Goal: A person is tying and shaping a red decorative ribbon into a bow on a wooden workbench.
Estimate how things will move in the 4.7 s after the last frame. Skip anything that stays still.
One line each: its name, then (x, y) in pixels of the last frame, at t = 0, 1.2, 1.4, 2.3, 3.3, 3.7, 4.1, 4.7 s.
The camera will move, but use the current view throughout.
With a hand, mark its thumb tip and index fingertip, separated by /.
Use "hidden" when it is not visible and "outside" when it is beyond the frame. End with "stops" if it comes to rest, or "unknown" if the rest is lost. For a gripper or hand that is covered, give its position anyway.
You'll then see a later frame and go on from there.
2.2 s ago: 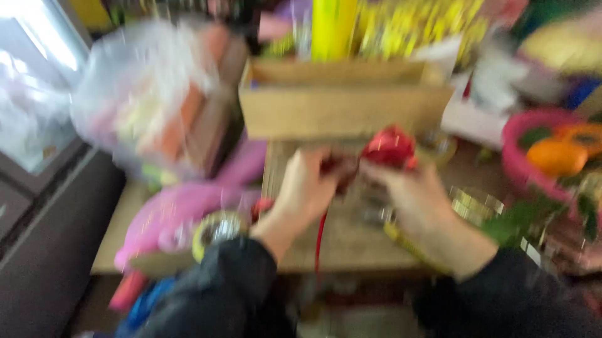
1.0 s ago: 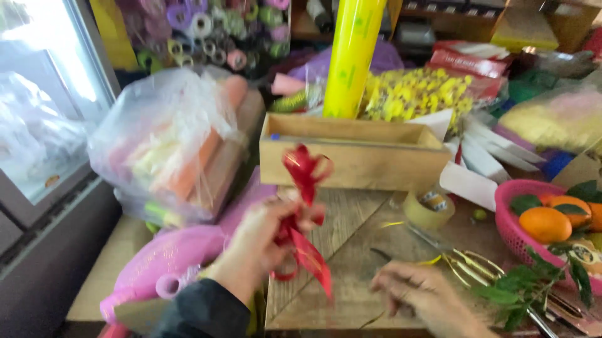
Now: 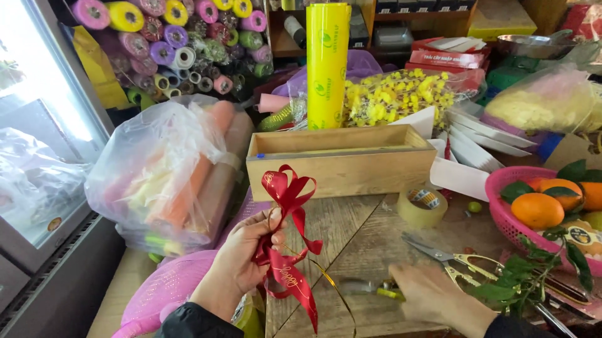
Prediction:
red ribbon bow: (285, 221) (298, 220) (308, 226) (321, 232) (344, 228) (343, 219) (335, 227) (342, 232)
gold twist tie: (331, 284) (339, 254) (330, 256) (332, 236) (323, 233) (336, 223) (358, 211) (353, 222)
yellow-handled pruning shears: (381, 289) (412, 279) stops
left hand: (280, 215)/(277, 218) (294, 213)/(294, 223) (304, 221)/(299, 226) (318, 223)/(319, 225) (327, 230)/(327, 222) (324, 224)/(330, 216) (323, 210)/(327, 208) (334, 215)/(339, 217)
right hand: (411, 302)/(403, 288) (360, 266)/(357, 239) (337, 255)/(326, 253) (339, 240)/(346, 256) (335, 230)/(328, 208) (346, 232)/(332, 221) (362, 212)/(350, 209) (356, 232)/(349, 224)

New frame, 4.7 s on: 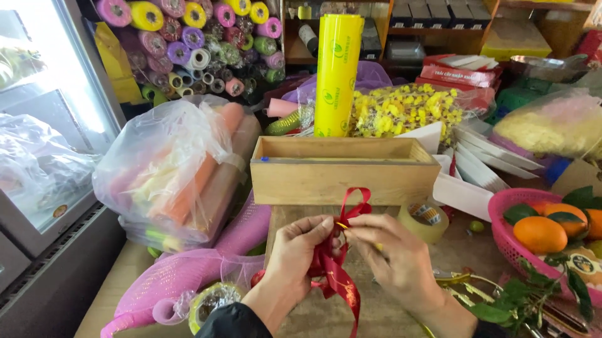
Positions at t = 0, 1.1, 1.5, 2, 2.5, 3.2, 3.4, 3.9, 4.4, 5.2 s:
red ribbon bow: (339, 239) (366, 244) (369, 213) (358, 224) (364, 236) (369, 233) (369, 233) (365, 230) (373, 235) (368, 233)
gold twist tie: (350, 230) (381, 204) (393, 198) (357, 222) (361, 235) (375, 245) (375, 244) (373, 228) (370, 237) (371, 229)
left hand: (332, 222)/(337, 224) (364, 231)/(371, 226) (369, 236)/(380, 229) (345, 227)/(347, 220) (356, 241)/(360, 241) (358, 238)/(363, 237) (360, 238)/(365, 238) (354, 235)/(359, 233) (364, 243)/(368, 244) (358, 241)/(366, 229)
right hand: (353, 240)/(346, 231) (377, 221)/(373, 221) (388, 208)/(390, 211) (400, 222)/(405, 214) (371, 236)/(367, 233) (383, 244)/(383, 233) (379, 244)/(373, 232) (388, 245)/(398, 244) (377, 248)/(375, 239) (384, 241)/(381, 231)

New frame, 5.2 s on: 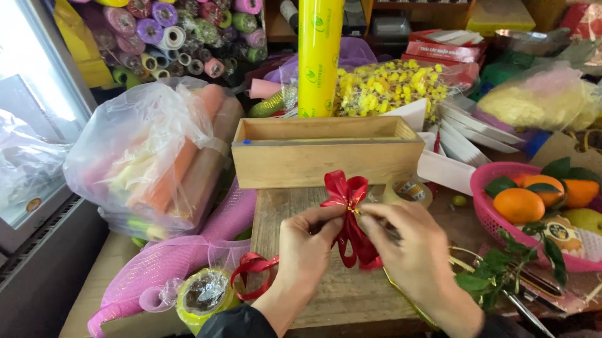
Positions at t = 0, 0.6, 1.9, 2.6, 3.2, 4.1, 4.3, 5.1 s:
red ribbon bow: (350, 212) (291, 214) (345, 226) (346, 227) (338, 232) (346, 231) (344, 232) (372, 206)
gold twist tie: (353, 208) (289, 200) (345, 227) (347, 226) (347, 228) (348, 231) (346, 232) (374, 206)
left hand: (341, 220)/(348, 208) (280, 215)/(285, 204) (340, 233)/(332, 208) (319, 223)/(306, 217) (336, 231)/(319, 224) (316, 221)/(323, 214) (315, 219)/(320, 219) (291, 244)/(293, 225)
right hand: (366, 220)/(362, 209) (370, 215)/(366, 217) (349, 214)/(348, 215) (358, 219)/(352, 216) (345, 222)/(346, 220) (359, 222)/(350, 218) (355, 225)/(348, 219) (386, 199)/(380, 192)

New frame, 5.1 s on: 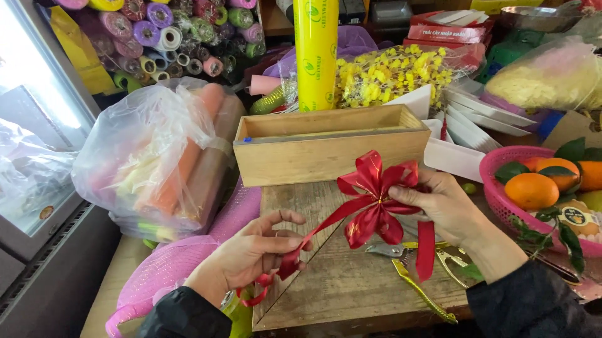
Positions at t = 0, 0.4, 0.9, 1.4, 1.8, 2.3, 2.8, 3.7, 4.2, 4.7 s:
red ribbon bow: (378, 201) (308, 218) (302, 223) (302, 223) (304, 223) (286, 217) (299, 207) (310, 209) (311, 208) (292, 191)
gold twist tie: (380, 200) (302, 237) (300, 241) (298, 245) (297, 249) hidden hidden hidden hidden hidden
gold-handled scissors: (444, 252) (444, 252) (441, 244) (441, 243) (436, 240) (441, 184) (358, 242) (361, 244) (364, 244) (348, 252)
left hand: (297, 243)/(298, 223) (285, 217)/(285, 208) (286, 232)/(281, 211) (290, 231)/(286, 216) (299, 234)/(297, 209) (293, 225)/(289, 184) (309, 222)/(301, 167) (320, 229)/(310, 167) (325, 230)/(312, 167) (305, 211)/(289, 157)
right hand: (392, 193)/(386, 185) (354, 186)/(374, 163) (458, 254)/(448, 232) (444, 270)/(450, 265) (461, 274)/(468, 237) (436, 217)/(425, 207) (381, 273)/(371, 278) (373, 268)/(385, 271) (377, 265)/(389, 273) (384, 261)/(358, 275)

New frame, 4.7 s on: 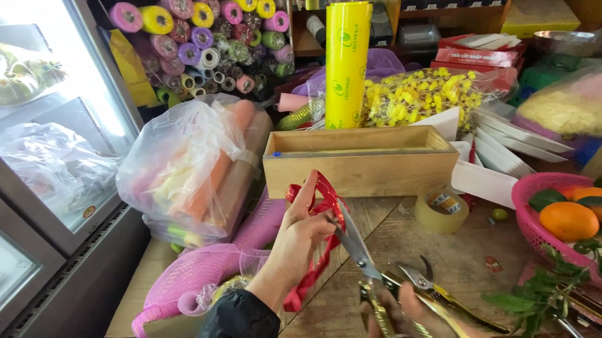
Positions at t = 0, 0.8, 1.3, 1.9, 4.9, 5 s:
red ribbon bow: (318, 205) (326, 204) (325, 204) (303, 201) hidden hidden
gold-handled scissors: (371, 269) (362, 250) (361, 250) (426, 235) (476, 267) (476, 267)
length of red ribbon: hidden hidden hidden (324, 301) (342, 327) (331, 322)
left hand: (330, 225)/(316, 172) (343, 233)/(321, 171) (343, 231)/(316, 171) (304, 211)/(294, 172) (278, 317)/(278, 308) (274, 318)/(267, 310)
right hand: (407, 282)/(379, 294) (381, 253)/(356, 295) (377, 260)/(362, 292) (415, 245)/(411, 250) outside outside/(385, 337)

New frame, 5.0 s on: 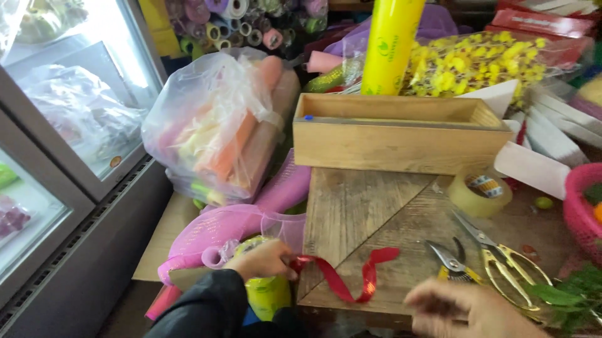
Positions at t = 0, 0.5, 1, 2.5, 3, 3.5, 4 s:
length of red ribbon: (350, 289) (308, 79) (423, 227) (432, 225) (434, 219) (438, 222) (434, 215)
left hand: (295, 279)/(288, 271) outside (460, 217)/(464, 225) (435, 233)/(433, 238) (432, 228)/(434, 210) (440, 241)/(442, 225) (432, 223)/(432, 229)
right hand: (414, 325)/(411, 312) (449, 274)/(446, 269) (444, 218)/(449, 176) (472, 215)/(444, 205) (438, 234)/(424, 222) (442, 226)/(430, 228) (451, 217)/(438, 211)

